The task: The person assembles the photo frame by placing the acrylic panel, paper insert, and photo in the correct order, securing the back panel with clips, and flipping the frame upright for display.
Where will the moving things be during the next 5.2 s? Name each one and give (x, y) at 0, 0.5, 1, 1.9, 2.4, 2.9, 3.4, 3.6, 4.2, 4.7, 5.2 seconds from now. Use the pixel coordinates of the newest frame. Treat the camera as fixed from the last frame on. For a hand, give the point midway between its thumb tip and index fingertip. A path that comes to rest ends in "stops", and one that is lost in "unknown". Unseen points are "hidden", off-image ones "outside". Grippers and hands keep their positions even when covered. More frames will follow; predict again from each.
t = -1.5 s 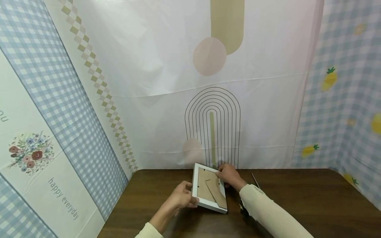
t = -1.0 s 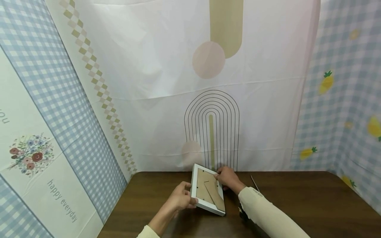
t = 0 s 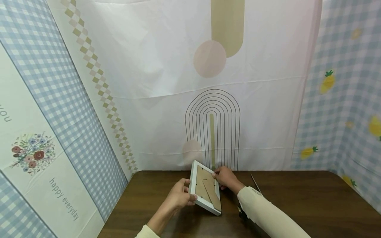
left hand: (196, 188) (196, 186) (198, 185) (201, 183) (203, 183) (206, 183) (207, 183) (208, 183) (210, 184) (214, 188) (216, 188)
right hand: (214, 175) (214, 174) (213, 174) (213, 175) (213, 175) (215, 174) (214, 161) (209, 155) (208, 160) (212, 162) (213, 162)

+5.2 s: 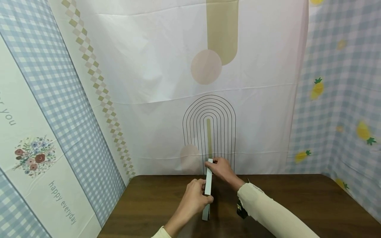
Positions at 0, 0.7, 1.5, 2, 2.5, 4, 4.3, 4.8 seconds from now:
left hand: (212, 191) (214, 191) (217, 191) (219, 193) (222, 195) (227, 200) (228, 201) (229, 203)
right hand: (210, 165) (214, 165) (217, 166) (216, 167) (218, 167) (223, 168) (224, 171) (224, 173)

